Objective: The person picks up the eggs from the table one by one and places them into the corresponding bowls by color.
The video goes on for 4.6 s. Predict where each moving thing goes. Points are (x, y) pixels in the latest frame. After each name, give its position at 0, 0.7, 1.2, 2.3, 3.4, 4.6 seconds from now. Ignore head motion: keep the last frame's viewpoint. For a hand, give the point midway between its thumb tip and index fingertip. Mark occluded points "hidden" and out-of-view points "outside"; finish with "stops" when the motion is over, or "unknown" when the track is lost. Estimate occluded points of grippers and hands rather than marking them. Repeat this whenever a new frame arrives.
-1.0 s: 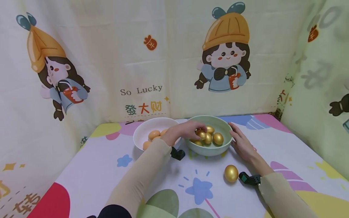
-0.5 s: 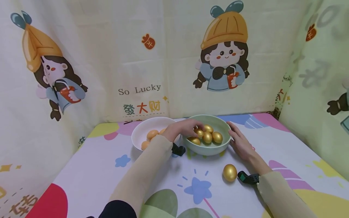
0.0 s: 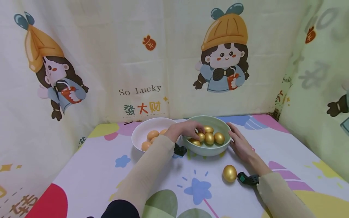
left hand: (202, 138) (203, 137) (203, 135) (223, 153) (233, 174) (229, 180)

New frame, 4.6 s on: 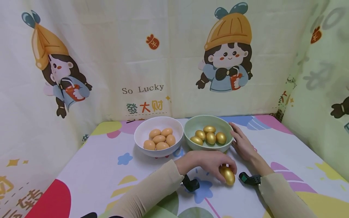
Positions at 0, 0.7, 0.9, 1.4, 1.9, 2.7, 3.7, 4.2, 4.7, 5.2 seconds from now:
golden egg: (227, 176) (225, 168) (224, 162) (214, 142) (208, 137) (209, 141) stops
left hand: (231, 180) (227, 171) (226, 166) (218, 144) (211, 138) (211, 143) (209, 144) (211, 142) (210, 137) (207, 137)

